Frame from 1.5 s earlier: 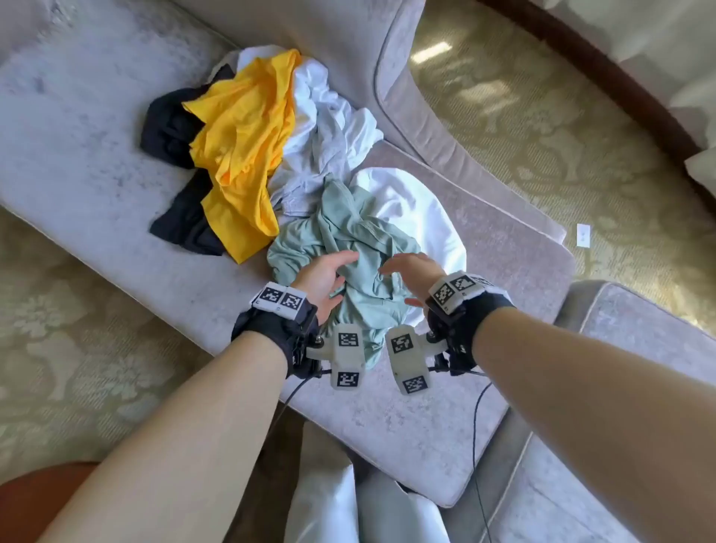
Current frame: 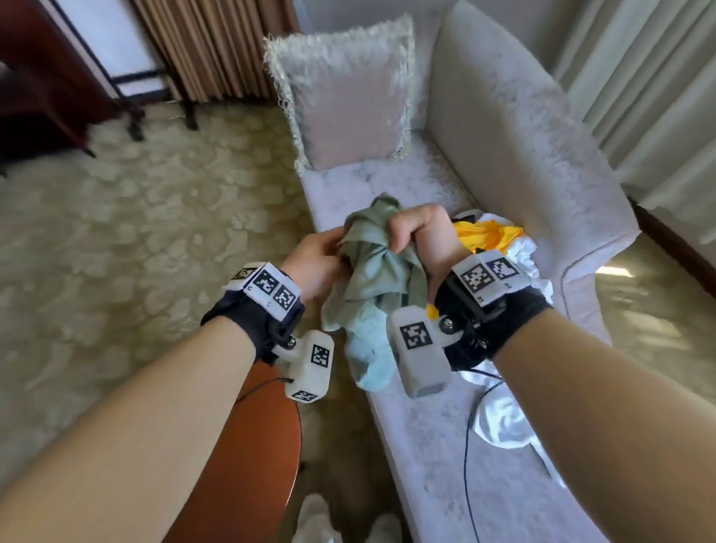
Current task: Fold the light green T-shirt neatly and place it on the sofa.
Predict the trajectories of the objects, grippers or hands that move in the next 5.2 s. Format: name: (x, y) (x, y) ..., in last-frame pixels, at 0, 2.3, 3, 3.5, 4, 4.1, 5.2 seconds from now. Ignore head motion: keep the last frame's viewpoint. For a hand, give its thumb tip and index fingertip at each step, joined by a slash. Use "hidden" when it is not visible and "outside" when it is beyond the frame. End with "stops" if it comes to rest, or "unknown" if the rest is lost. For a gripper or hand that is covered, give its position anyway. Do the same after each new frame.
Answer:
light green T-shirt: (375, 280) outside (200, 501) (195, 488) (203, 482) (202, 482) (191, 480)
left hand: (357, 265)/(373, 240) outside (149, 484)/(146, 462) (104, 455)/(66, 453) (178, 450)/(148, 430) (175, 448)/(144, 424) (157, 423)/(146, 410)
right hand: (386, 241)/(370, 254) outside (182, 483)/(201, 437) (172, 469)/(195, 408) (226, 435)/(261, 399) (228, 436)/(263, 400) (218, 415)/(240, 383)

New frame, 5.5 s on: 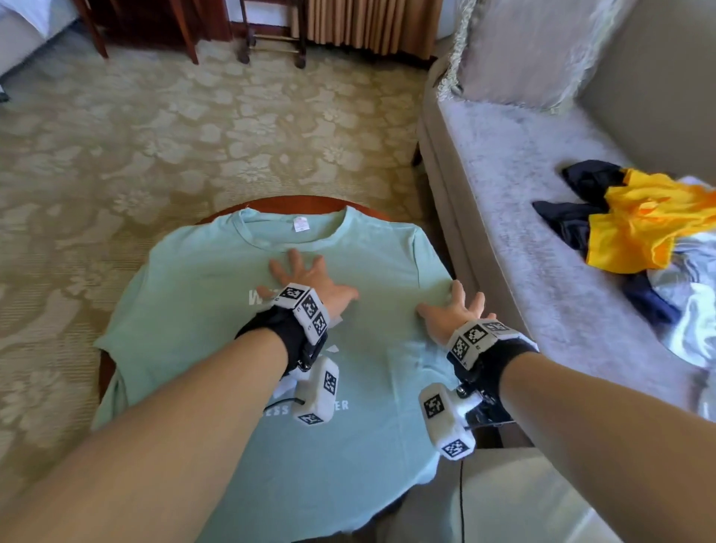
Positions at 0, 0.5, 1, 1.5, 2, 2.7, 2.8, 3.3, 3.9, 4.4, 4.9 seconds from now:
light green T-shirt: (302, 364) (303, 365) (305, 363) (306, 366) (301, 364) (304, 361) (302, 363) (299, 362) (282, 382) (277, 378) (261, 383)
left hand: (355, 296)/(320, 259) (373, 273)/(355, 253) (414, 283)/(410, 261) (387, 260)/(387, 252) (391, 264)/(361, 244) (389, 238)/(384, 247) (392, 237)/(380, 236) (298, 245)/(289, 237) (101, 312)/(108, 334) (98, 290)/(125, 297) (143, 299)/(126, 271)
right hand: (423, 310)/(457, 285) (447, 294)/(451, 297) (457, 275)/(458, 280) (417, 270)/(408, 251) (441, 280)/(439, 279) (435, 289)/(435, 284) (428, 283)/(438, 271) (359, 284)/(373, 255) (135, 349)/(163, 284) (128, 375)/(160, 293) (147, 280)/(134, 279)

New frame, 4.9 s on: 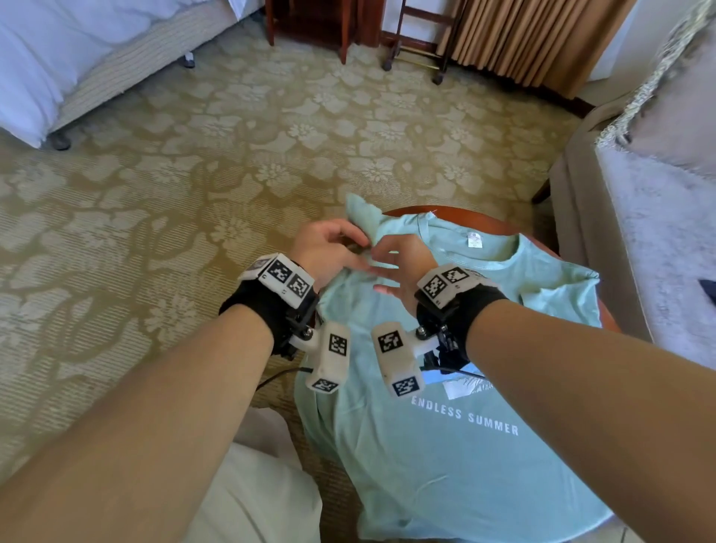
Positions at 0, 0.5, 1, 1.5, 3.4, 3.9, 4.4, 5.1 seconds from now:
light green T-shirt: (459, 381) (459, 383) (465, 385) (465, 378) (463, 352) (461, 391) (460, 437) (453, 387)
left hand: (366, 273)/(366, 246) (371, 314)/(374, 272) (378, 275)/(389, 272) (361, 295)/(354, 241) (406, 193)/(404, 188) unknown
right hand: (373, 257)/(366, 254) (405, 265)/(403, 262) (402, 270)/(402, 250) (369, 332)/(385, 255) (617, 253)/(619, 257) unknown

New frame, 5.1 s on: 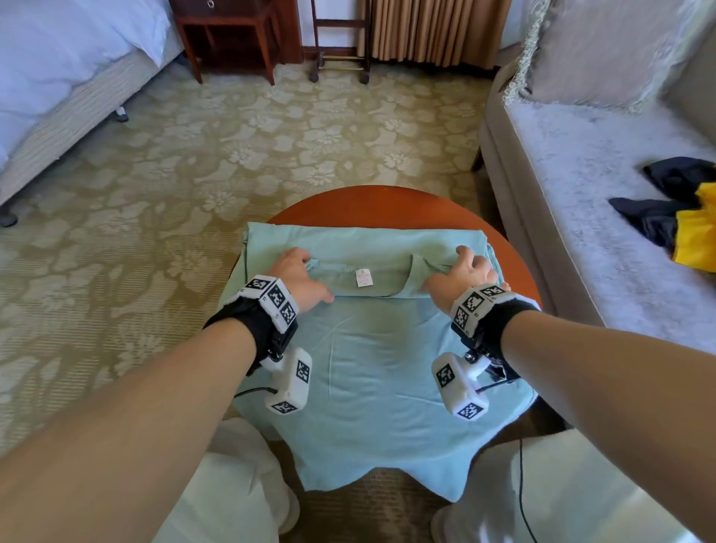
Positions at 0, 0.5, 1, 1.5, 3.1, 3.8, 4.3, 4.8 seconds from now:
light green T-shirt: (371, 341) (371, 345) (371, 350) (371, 342) (371, 331) (373, 296) (373, 335) (371, 357)
left hand: (331, 295)/(307, 254) (304, 277)/(318, 276) (311, 307)/(295, 309) (260, 308)/(250, 303) (286, 233)/(251, 238) (260, 183)/(240, 169) (214, 270)/(212, 242) (229, 387)/(220, 364)
right hand: (437, 279)/(456, 252) (442, 278)/(440, 289) (438, 320)/(453, 327) (390, 318)/(435, 273) (460, 226)/(470, 235) unknown

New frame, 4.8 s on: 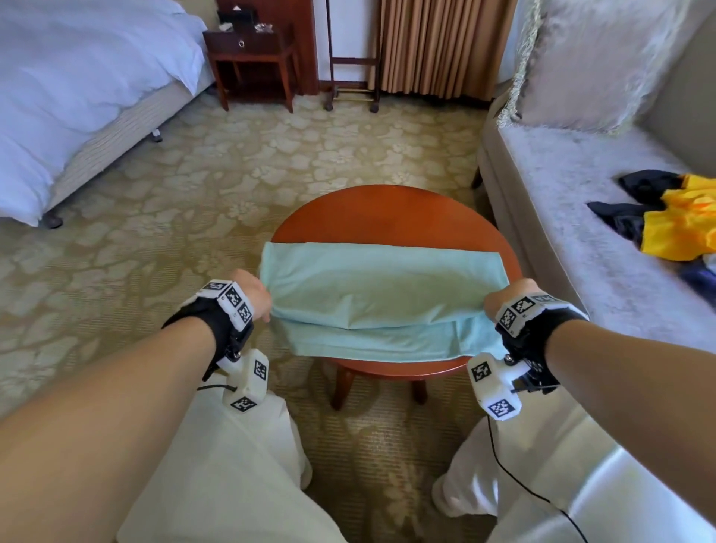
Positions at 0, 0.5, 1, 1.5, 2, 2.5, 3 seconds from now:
light green T-shirt: (383, 300) (383, 300) (384, 297) (379, 272) (378, 275) (378, 279) (386, 275)
left hand: (271, 320)/(264, 306) (314, 283)/(263, 258) (366, 296)/(333, 260) (348, 259)/(323, 226) (320, 259)/(287, 256) (323, 292)/(294, 271) (351, 309)/(318, 305)
right hand: (490, 306)/(500, 303) (445, 291)/(500, 281) (408, 297)/(452, 266) (402, 260)/(442, 235) (397, 269)/(422, 235) (364, 299)/(398, 255) (397, 280)/(441, 263)

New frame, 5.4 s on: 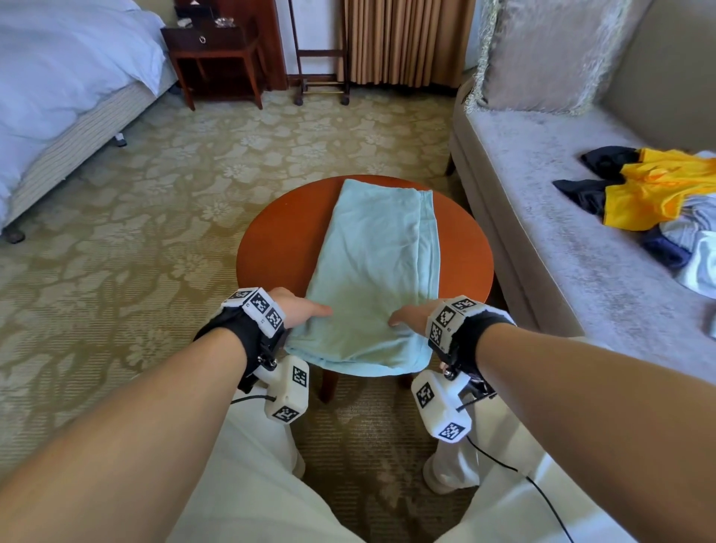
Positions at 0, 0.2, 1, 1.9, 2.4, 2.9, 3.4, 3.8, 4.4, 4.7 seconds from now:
light green T-shirt: (375, 274) (375, 278) (375, 285) (380, 237) (383, 222) (384, 223) (383, 223) (380, 234) (371, 250) (372, 243)
left hand: (339, 312)/(302, 316) (327, 321)/(303, 324) (323, 329)/(308, 334) (306, 233)/(322, 225) (342, 182)/(333, 190) (347, 191)/(342, 183) (365, 195)/(349, 195) (352, 204)/(350, 196) (340, 207)/(342, 203) (336, 196)/(336, 195)
right hand: (408, 322)/(420, 317) (396, 330)/(396, 331) (398, 345)/(405, 346) (442, 234)/(424, 246) (433, 197)/(425, 198) (415, 196)/(425, 198) (404, 197)/(422, 200) (412, 211)/(421, 207) (393, 209)/(406, 198) (395, 203)/(409, 200)

